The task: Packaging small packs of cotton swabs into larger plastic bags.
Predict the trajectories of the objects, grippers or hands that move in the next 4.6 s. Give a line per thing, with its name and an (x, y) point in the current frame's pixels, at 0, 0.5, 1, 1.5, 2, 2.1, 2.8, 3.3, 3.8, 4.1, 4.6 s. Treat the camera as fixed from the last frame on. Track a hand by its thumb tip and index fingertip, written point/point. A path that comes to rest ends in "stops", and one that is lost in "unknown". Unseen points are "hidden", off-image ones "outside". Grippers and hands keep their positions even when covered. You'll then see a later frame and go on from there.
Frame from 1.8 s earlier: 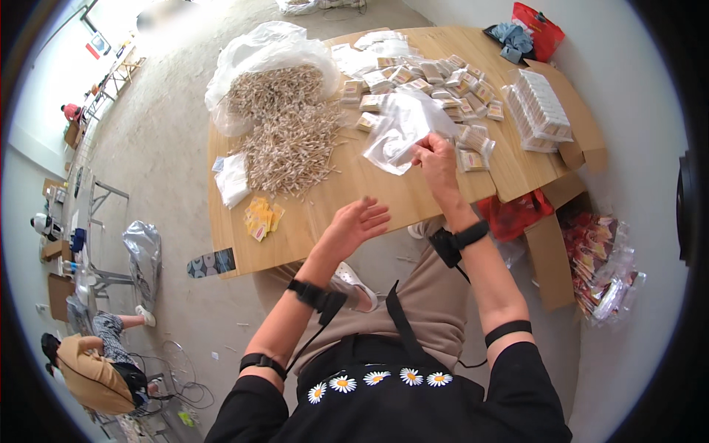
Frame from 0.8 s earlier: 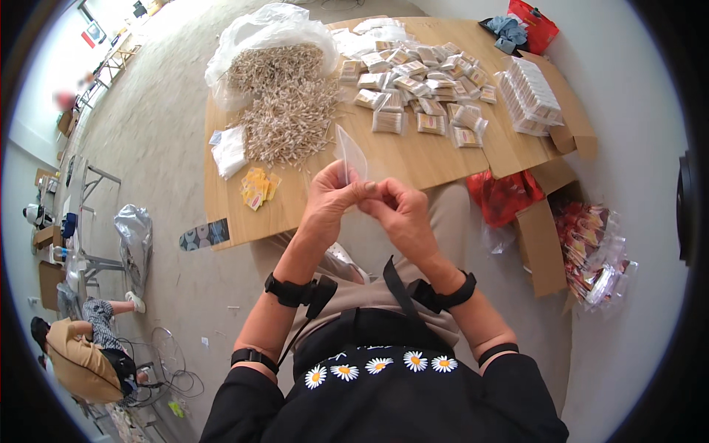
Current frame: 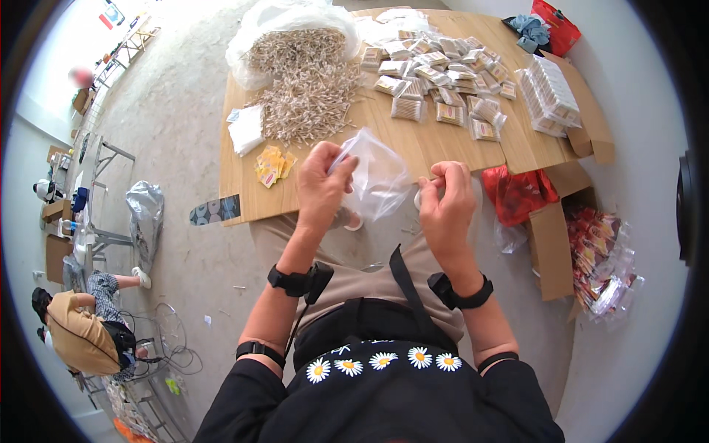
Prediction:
clear plastic zip bag: (374, 175) (388, 162) (377, 160) (394, 159) (399, 165) (390, 167) (364, 153) (362, 147) (366, 154) stops
small pack of cotton swabs: (450, 114) (450, 114) (450, 114) (450, 114) (450, 114) (450, 114) (450, 114) (437, 132) (441, 136) (437, 143) (447, 140)
small pack of cotton swabs: (408, 109) (408, 109) (408, 109) (408, 109) (408, 109) (408, 109) (403, 125) (407, 120) stops
left hand: (354, 158)/(348, 162) (409, 186)/(400, 176) (387, 176)/(382, 177) (356, 183)/(357, 177) (368, 155)/(360, 146) (361, 151)/(353, 148) (329, 146)/(320, 155) (331, 140)/(318, 148) (340, 146)/(326, 154) (337, 145)/(325, 153) (343, 147)/(327, 154)
right hand: (428, 180)/(433, 172) (393, 192)/(387, 162) (393, 197)/(379, 187) (386, 184)/(383, 154) (395, 181)/(387, 182) (395, 185)/(380, 184) (414, 142)/(420, 125) (438, 155)/(443, 135) (442, 156)/(449, 136) (433, 161)/(443, 150) (447, 151)/(464, 145)

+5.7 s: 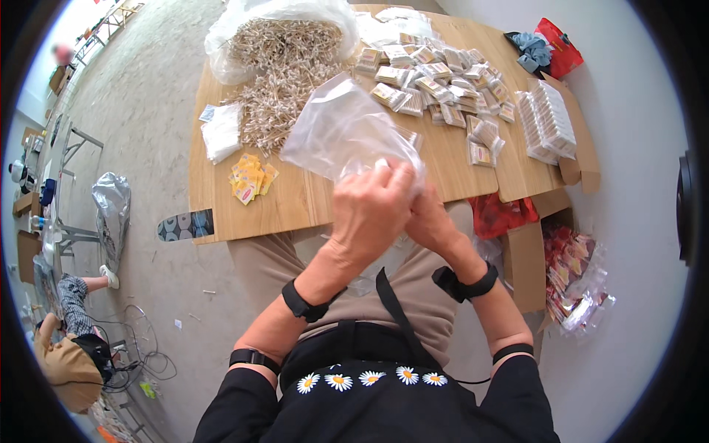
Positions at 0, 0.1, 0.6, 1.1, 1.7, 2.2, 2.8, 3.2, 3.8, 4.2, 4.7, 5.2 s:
clear plastic zip bag: (350, 133) (357, 130) (364, 138) (368, 152) (396, 187) (393, 183) (384, 202) (389, 206) (383, 202) (376, 209) (383, 211) (387, 213)
small pack of cotton swabs: (383, 167) (373, 169) (390, 166) (381, 162) (379, 175) (364, 167) (358, 195) (355, 198) (331, 206) (335, 195) (361, 207) (362, 204)
left hand: (404, 192)/(408, 167) (414, 203)/(420, 179) (421, 212)/(423, 186) (417, 208)/(439, 186) (387, 247)/(371, 222) (386, 222)/(393, 220) (369, 239)/(365, 244) (337, 198)/(337, 193) (349, 220)/(345, 190) (347, 192)/(348, 178) (379, 213)/(380, 204) (339, 224)/(339, 224)
right hand: (387, 203)/(387, 174) (394, 197)/(395, 166) (412, 182)/(388, 166) (400, 164)/(377, 148) (395, 166)/(379, 158) (387, 167)/(372, 157) (360, 200)/(369, 178) (364, 203)/(369, 198) (373, 199)/(377, 177) (360, 201)/(356, 176) (367, 199)/(374, 187) (372, 200)/(377, 185)

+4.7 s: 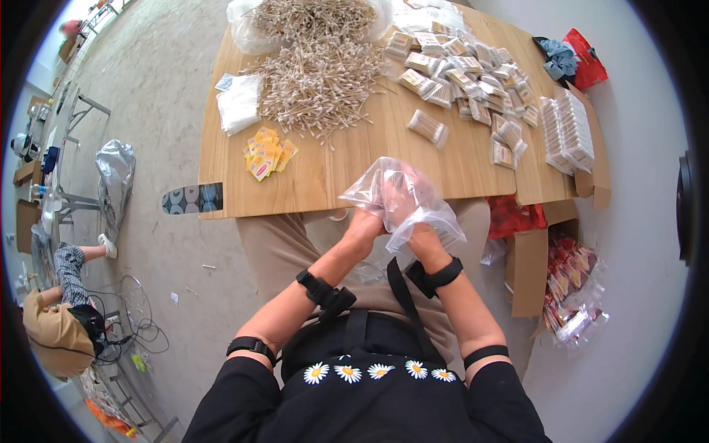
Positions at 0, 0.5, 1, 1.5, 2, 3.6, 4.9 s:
clear plastic zip bag: (401, 199) (406, 202) (413, 202) (410, 195) (420, 214) (360, 165) (396, 140)
left hand: (397, 201)/(397, 192) (356, 208)/(355, 209) (380, 186)/(381, 164) (393, 227)/(381, 218) (384, 203)/(382, 202) (384, 170)/(383, 161) (376, 151)/(382, 134)
right hand: (385, 186)/(394, 174) (391, 187)/(398, 172) (390, 187)/(386, 166) (388, 191)/(386, 171) (425, 215)/(408, 199) (383, 217)/(395, 222) (423, 137)/(427, 128)

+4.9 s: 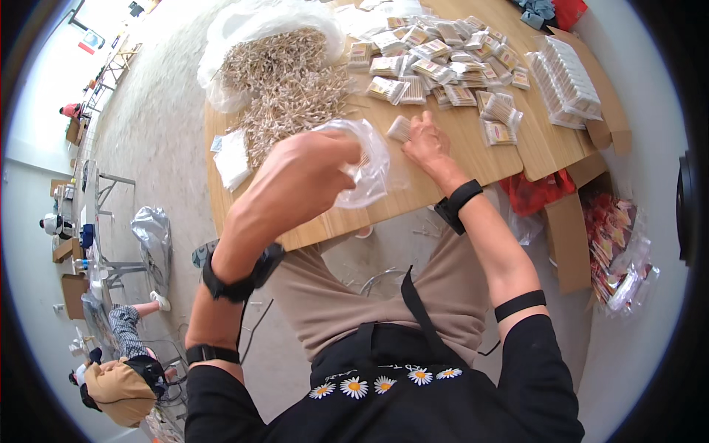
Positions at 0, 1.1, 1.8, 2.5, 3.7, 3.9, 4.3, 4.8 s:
clear plastic zip bag: (357, 164) (360, 176) (399, 202) (379, 203) (387, 204) (393, 203) (396, 203) (414, 203)
small pack of cotton swabs: (402, 130) (358, 179) (358, 185) (357, 190) (352, 193) (353, 189) (363, 184) (376, 168)
left hand: (340, 180)/(341, 162) (334, 155)/(337, 142) (388, 165)/(394, 152) (376, 241)/(365, 227) (339, 204)/(338, 202) (344, 206)/(341, 205) (337, 196)/(334, 191) (360, 175)/(373, 181)
right hand: (412, 139)/(415, 129) (372, 194)/(371, 175) (373, 204)/(355, 189) (361, 201)/(360, 182) (363, 206)/(358, 193) (364, 203)/(358, 189) (381, 196)/(356, 185) (385, 199)/(394, 161)

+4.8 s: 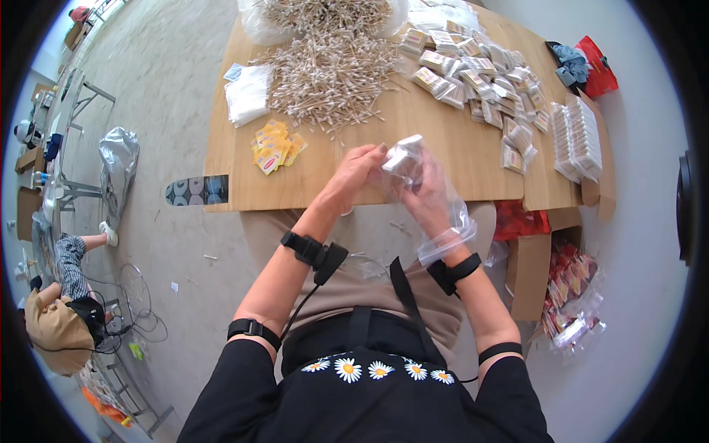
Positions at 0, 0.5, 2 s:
clear plastic zip bag: (428, 197) (480, 204) (424, 188)
small pack of cotton swabs: (399, 172) (478, 202) hidden
small pack of cotton swabs: (408, 152) (466, 159) (393, 159)
left hand: (385, 153)/(393, 164) (467, 247)/(466, 209) (382, 191)/(385, 176)
right hand: (398, 184)/(420, 151) (465, 205)/(462, 178) (392, 176)/(394, 162)

